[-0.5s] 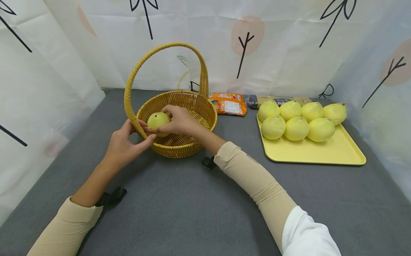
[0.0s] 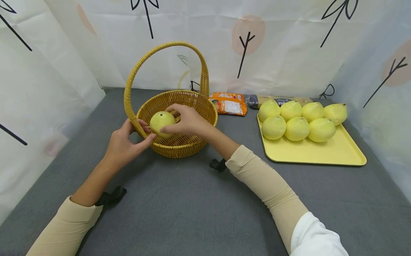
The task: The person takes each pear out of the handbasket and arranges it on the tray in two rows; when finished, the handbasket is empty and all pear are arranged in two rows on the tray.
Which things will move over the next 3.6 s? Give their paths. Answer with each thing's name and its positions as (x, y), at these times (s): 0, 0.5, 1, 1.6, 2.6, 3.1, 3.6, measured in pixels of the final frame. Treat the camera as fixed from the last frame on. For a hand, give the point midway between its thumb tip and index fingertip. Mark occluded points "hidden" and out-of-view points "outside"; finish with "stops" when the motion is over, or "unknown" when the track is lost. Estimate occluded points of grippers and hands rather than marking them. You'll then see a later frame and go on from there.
yellow-green pear: (162, 124) (174, 122) (195, 120) (230, 115) (305, 98) (327, 98) hidden
right hand: (162, 121) (174, 120) (196, 118) (233, 111) (309, 98) (332, 94) unknown

